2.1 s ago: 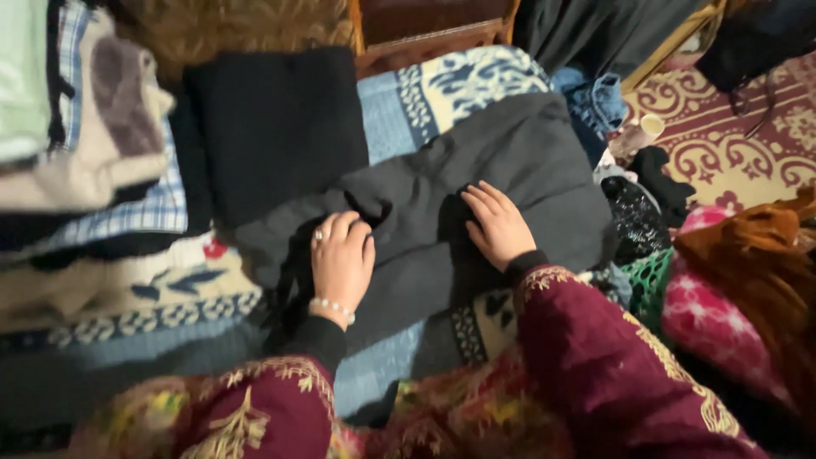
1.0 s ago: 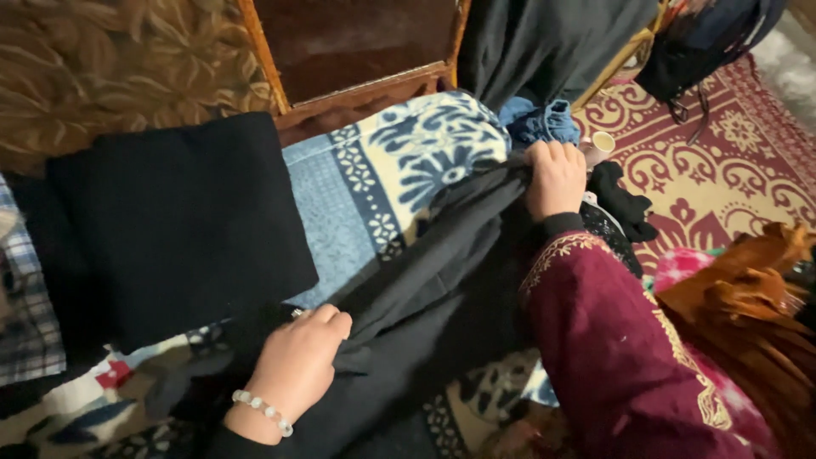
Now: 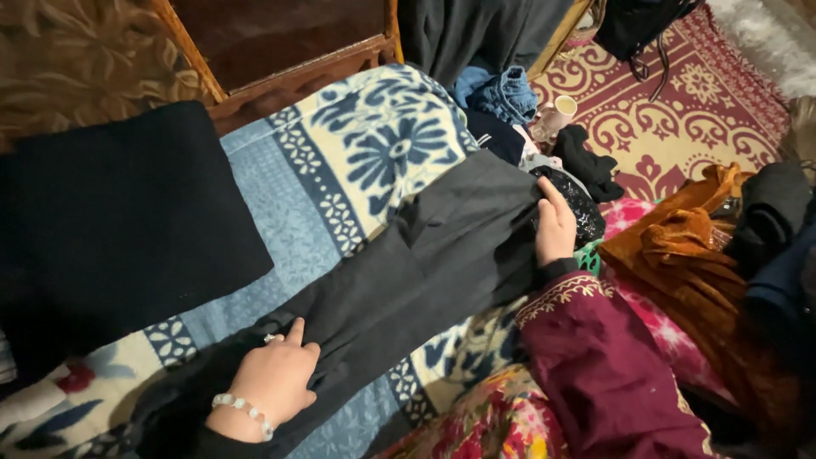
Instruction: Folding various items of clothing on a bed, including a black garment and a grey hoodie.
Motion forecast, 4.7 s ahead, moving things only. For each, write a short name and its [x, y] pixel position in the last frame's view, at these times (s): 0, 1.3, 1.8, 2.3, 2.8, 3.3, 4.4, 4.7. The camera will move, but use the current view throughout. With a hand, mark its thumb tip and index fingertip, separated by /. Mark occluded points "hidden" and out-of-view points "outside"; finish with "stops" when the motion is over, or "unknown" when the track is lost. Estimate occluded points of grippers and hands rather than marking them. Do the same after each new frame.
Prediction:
dark grey hoodie: [395, 287] [380, 305] [372, 306] [349, 340] [373, 315] [366, 322] [357, 332] [358, 320]
left hand: [309, 398]/[301, 369] [236, 423]/[218, 401] [214, 415]/[201, 389] [209, 450]/[230, 410] [229, 435]/[244, 387] [223, 431]/[242, 394] [241, 441]/[219, 419] [243, 442]/[218, 418]
right hand: [538, 207]/[535, 185] [338, 390]/[337, 358] [326, 371]/[313, 369] [302, 445]/[293, 438] [350, 394]/[355, 376] [387, 425]/[363, 379] [474, 304]/[448, 281] [492, 284]/[472, 255]

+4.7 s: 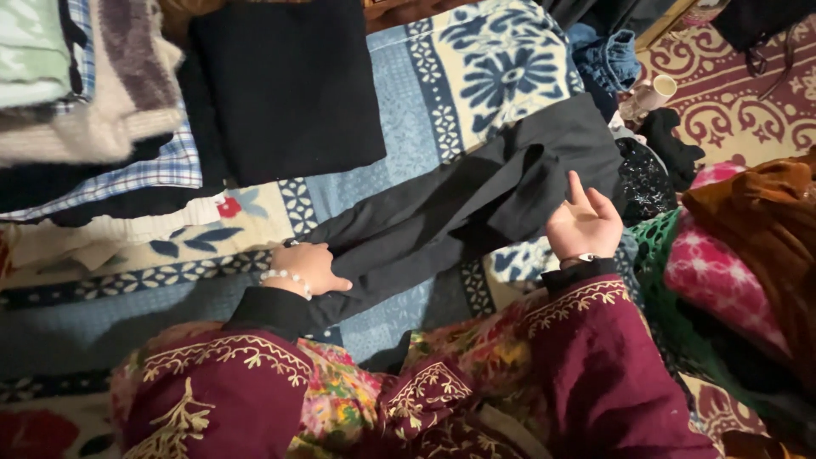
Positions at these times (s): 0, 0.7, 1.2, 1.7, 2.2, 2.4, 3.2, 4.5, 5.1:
left hand: [348, 281]/[325, 265] [335, 243]/[337, 229] [328, 240]/[326, 236] [327, 233]/[318, 230] [325, 240]/[319, 228] [323, 236]/[319, 226] [331, 227]/[336, 213] [285, 227]/[291, 225] [325, 236]/[316, 222]
right hand: [587, 191]/[569, 171] [572, 193]/[573, 175] [597, 173]/[609, 143] [589, 162]/[607, 139] [559, 164]/[574, 174] [548, 183]/[569, 169] [587, 152]/[599, 145] [420, 256]/[410, 244] [452, 245]/[441, 229]

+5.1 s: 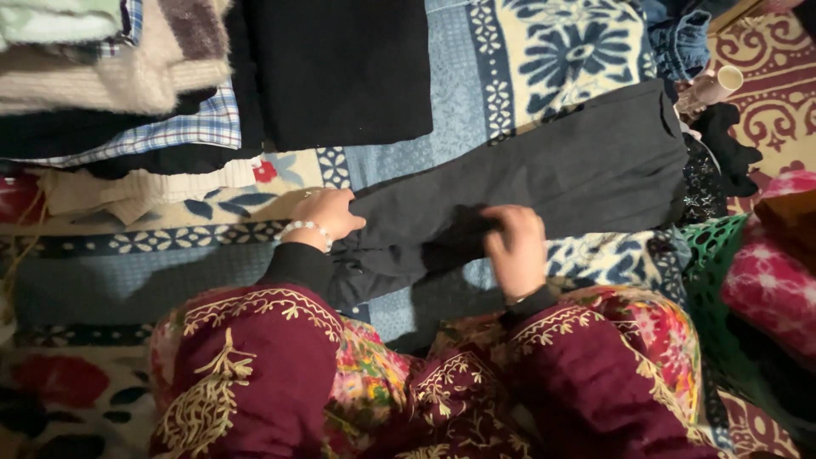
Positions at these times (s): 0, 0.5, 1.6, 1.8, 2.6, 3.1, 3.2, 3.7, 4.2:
dark grey hoodie: [504, 189] [505, 194] [505, 186] [505, 186] [495, 179] [491, 169] [489, 169] [495, 182] [487, 191]
left hand: [360, 215]/[350, 199] [360, 213]/[350, 190] [354, 200]/[366, 169] [385, 200]/[398, 175] [362, 186]/[354, 206] [356, 185]/[353, 186] [356, 188]/[349, 189] [350, 203]/[326, 214] [342, 189]/[333, 161]
right hand: [493, 237]/[483, 218] [448, 254]/[441, 209] [440, 228]/[428, 186] [493, 216]/[485, 174] [524, 173]/[521, 189] [522, 153]/[508, 173] [525, 150]/[511, 164] [546, 167]/[562, 185] [500, 183]/[518, 144]

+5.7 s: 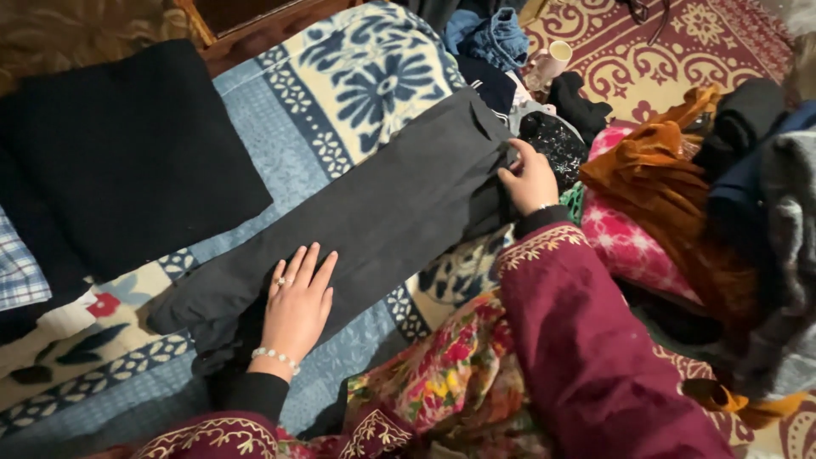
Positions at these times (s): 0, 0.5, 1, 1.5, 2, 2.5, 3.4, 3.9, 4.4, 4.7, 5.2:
dark grey hoodie: [357, 229] [367, 222] [391, 200] [398, 193] [420, 177] [443, 166] [388, 219] [367, 227] [363, 234] stops
left hand: [329, 291]/[334, 255] [338, 293]/[341, 256] [408, 261]/[406, 227] [513, 216]/[516, 162] [511, 217]/[517, 163] [515, 190]/[504, 165] [298, 185]/[331, 191] [328, 222]/[315, 221] [315, 243]/[295, 230] [313, 225]/[297, 222] [306, 221]/[286, 222]
right hand: [501, 170]/[512, 140] [509, 140]/[514, 130] [538, 178]/[530, 178] [532, 163]/[532, 173] [547, 140]/[528, 144] [530, 123]/[543, 126] [423, 274]/[388, 228] [361, 283]/[348, 279] [345, 311]/[337, 312] [393, 265]/[375, 253] [375, 308]/[349, 284]

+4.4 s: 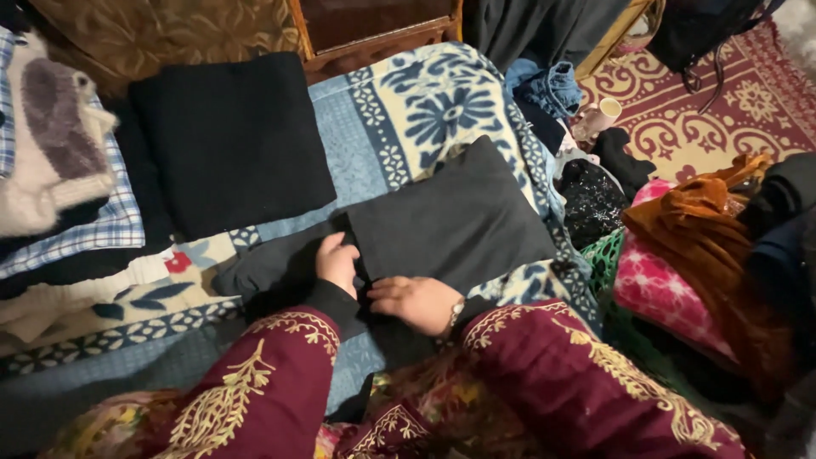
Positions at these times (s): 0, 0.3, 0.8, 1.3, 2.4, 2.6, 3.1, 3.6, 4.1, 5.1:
dark grey hoodie: [408, 242] [403, 240] [405, 238] [408, 241] [468, 233] [476, 226] [455, 233] [410, 243] [400, 243] [396, 241]
left hand: [358, 245]/[342, 231] [359, 229]/[343, 225] [356, 224]/[336, 222] [358, 239]/[339, 226] [479, 155]/[472, 142] [474, 142]/[469, 146] [436, 178]/[438, 163] [349, 252]/[340, 245] [355, 250]/[347, 244] [367, 267]/[376, 255]
right hand: [382, 309]/[373, 309] [430, 276]/[416, 262] [406, 314]/[386, 286] [399, 299]/[391, 278] [532, 233]/[537, 227] [528, 232]/[534, 228] [533, 224]/[533, 211] [367, 307]/[374, 292] [376, 287]/[379, 279] [507, 218]/[527, 201]

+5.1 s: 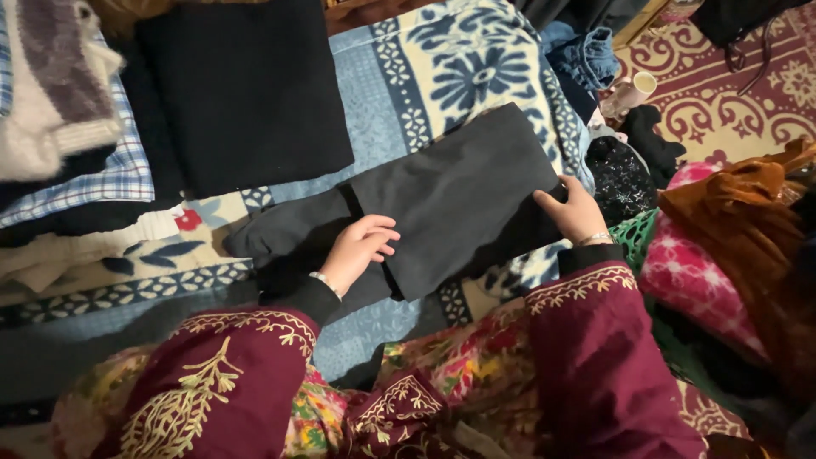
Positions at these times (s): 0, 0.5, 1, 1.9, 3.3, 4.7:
dark grey hoodie: [421, 210] [418, 215] [339, 250] [322, 262] [407, 233] [400, 225]
left hand: [385, 236]/[394, 225] [369, 218]/[378, 211] [297, 245]/[281, 238] [258, 254]/[244, 241] [364, 231]/[349, 214] [335, 221]/[335, 215]
right hand: [535, 193]/[557, 176] [495, 213]/[517, 179] [306, 336]/[288, 291] [366, 252]/[373, 233] [473, 240]/[481, 220] [452, 255]/[455, 256]

